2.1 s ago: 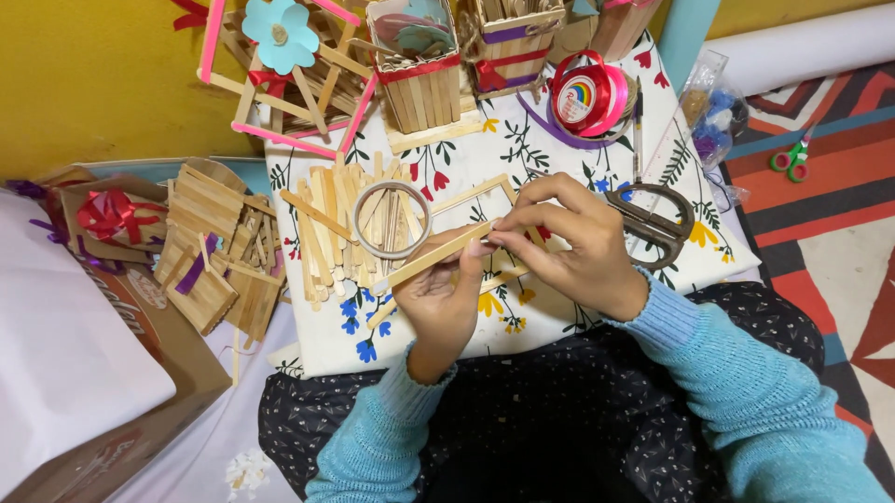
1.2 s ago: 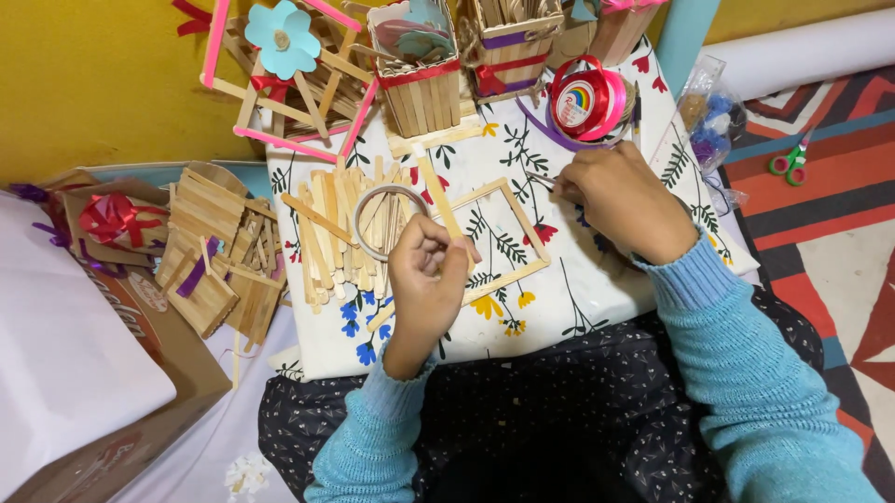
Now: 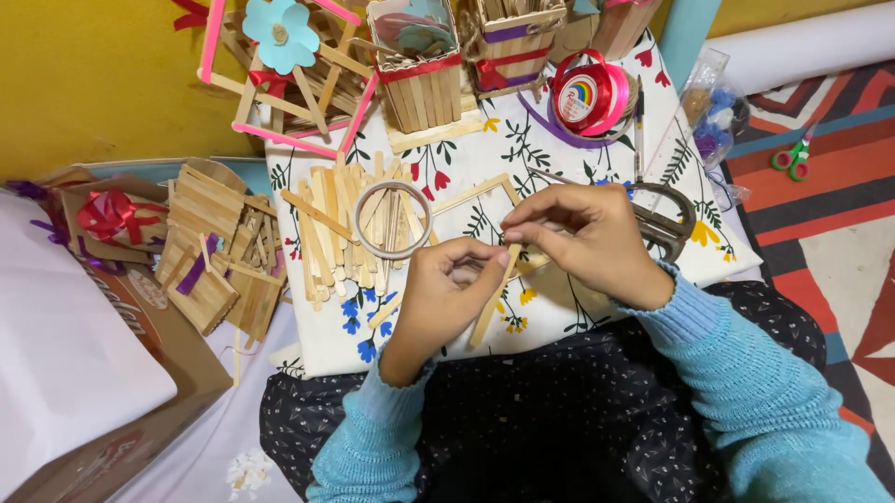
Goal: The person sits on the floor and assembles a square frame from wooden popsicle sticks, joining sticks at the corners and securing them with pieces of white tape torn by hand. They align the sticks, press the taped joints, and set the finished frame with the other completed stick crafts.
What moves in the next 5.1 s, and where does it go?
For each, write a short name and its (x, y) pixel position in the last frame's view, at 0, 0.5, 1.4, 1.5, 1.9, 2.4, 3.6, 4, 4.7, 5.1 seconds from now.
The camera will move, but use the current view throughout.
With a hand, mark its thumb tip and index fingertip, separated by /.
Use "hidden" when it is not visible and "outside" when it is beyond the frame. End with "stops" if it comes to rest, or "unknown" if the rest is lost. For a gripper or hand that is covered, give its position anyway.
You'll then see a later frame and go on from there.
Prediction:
wooden popsicle stick: (494, 296) (493, 266) (492, 275) (492, 278) (485, 291) (498, 266) (497, 260) (498, 262) (492, 276) (496, 274)
left hand: (506, 260)/(507, 255) (498, 244)/(500, 245) (500, 246)/(502, 248) (502, 246)/(502, 245) (499, 249)/(501, 246) (505, 251)/(507, 252) (501, 244)/(506, 236) (503, 247)/(509, 244) (503, 253)/(505, 255) (507, 249)/(510, 247)
right hand: (513, 233)/(514, 219) (514, 237)/(508, 221) (508, 228)/(511, 228) (510, 226)/(512, 226) (514, 217)/(521, 225) (518, 239)/(517, 232) (525, 234)/(524, 224) (522, 241)/(527, 234) (514, 236)/(516, 232) (524, 228)/(527, 227)

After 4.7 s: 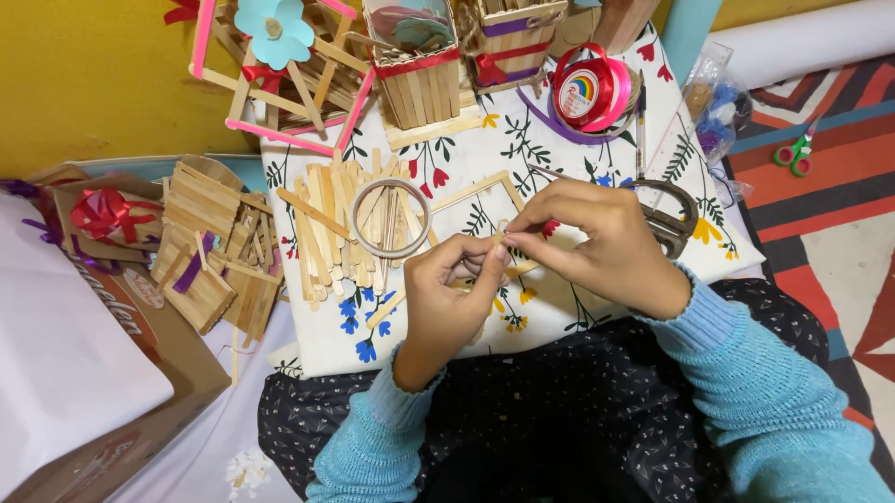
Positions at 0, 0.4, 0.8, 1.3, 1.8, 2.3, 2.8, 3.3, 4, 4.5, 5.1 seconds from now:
wooden popsicle stick: (491, 274) (495, 272) (483, 243) (524, 193) (573, 170) (628, 132) (615, 145) (545, 222) (502, 220) (496, 227) (492, 212)
square popsicle stick frame: (484, 235) (484, 235) (484, 235) (484, 235) (516, 204) (514, 193) (501, 187) (521, 290) (513, 261) (505, 267) (502, 249)
left hand: (502, 250)/(504, 252) (506, 247)/(509, 245) (481, 225)/(484, 234) (476, 222)/(463, 181) (450, 220)/(446, 206) (451, 221)/(454, 218) (472, 243)/(429, 196) (495, 264)/(503, 262) (465, 241)/(490, 223) (464, 245)/(488, 230) (422, 249)/(437, 244)
right hand: (512, 233)/(515, 229) (524, 225)/(526, 224) (569, 181)/(557, 163) (536, 204)/(539, 205) (570, 198)/(568, 182) (594, 167)/(589, 154) (580, 170)/(568, 172) (529, 241)/(519, 257) (521, 217)/(524, 212) (510, 220)/(515, 222) (572, 211)/(567, 165)

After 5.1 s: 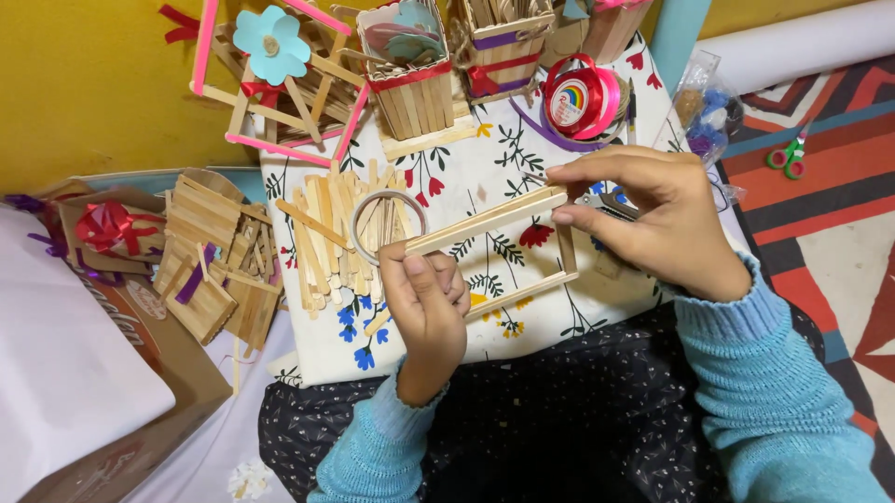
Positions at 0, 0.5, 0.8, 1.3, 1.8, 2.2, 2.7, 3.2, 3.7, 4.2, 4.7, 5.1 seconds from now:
wooden popsicle stick: (484, 221) (477, 221) (477, 222) (474, 228) (524, 254) (524, 248) hidden hidden hidden hidden hidden hidden
square popsicle stick frame: (494, 257) (490, 259) (487, 258) (480, 249) (514, 245) (517, 244) (496, 215) (512, 215) (483, 218) stops
roll of white tape: (387, 226) (387, 226) (387, 226) (387, 226) (387, 226) (387, 226) (387, 226) (393, 232) (374, 231) (347, 238) (351, 214) (408, 201)
left hand: (417, 258)/(431, 253) (416, 256)/(429, 254) (418, 257)/(431, 255) (413, 272)/(429, 243) (442, 302)/(442, 251) (472, 294)/(454, 273) (400, 224)/(416, 232) (428, 259)/(423, 247) (399, 236)/(394, 229) (426, 279)/(429, 254) (271, 269)/(265, 251) (270, 265)/(268, 249)
right hand: (562, 219)/(556, 174) (548, 207)/(547, 182) (552, 198)/(554, 183) (546, 197)/(546, 191) (624, 218)/(592, 211) (629, 245)/(582, 188) (541, 204)/(528, 183) (546, 199)/(544, 166) (466, 266)/(467, 252) (442, 260)/(425, 239) (406, 233)/(401, 229) (438, 221)/(418, 200)

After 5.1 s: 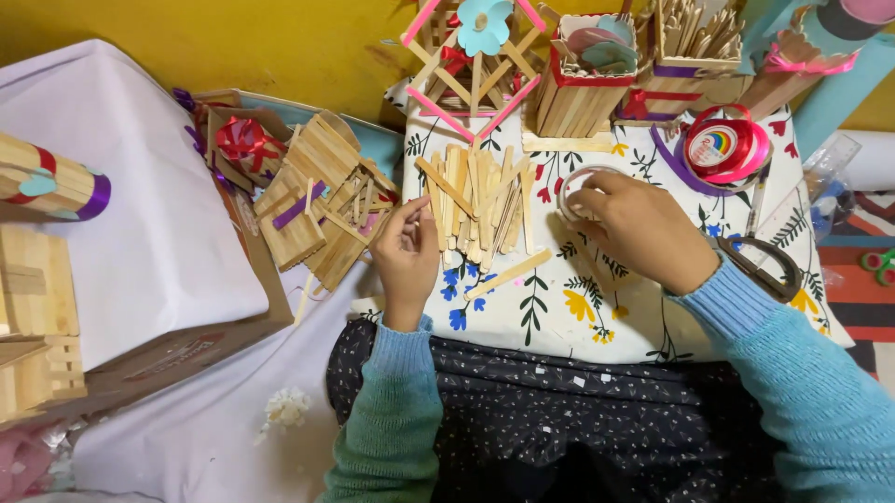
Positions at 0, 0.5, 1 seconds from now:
left hand: (425, 212)/(427, 197) (430, 211)/(435, 199) (492, 230)/(506, 205)
right hand: (585, 228)/(574, 203) (537, 186)/(537, 179) (560, 192)/(541, 179)

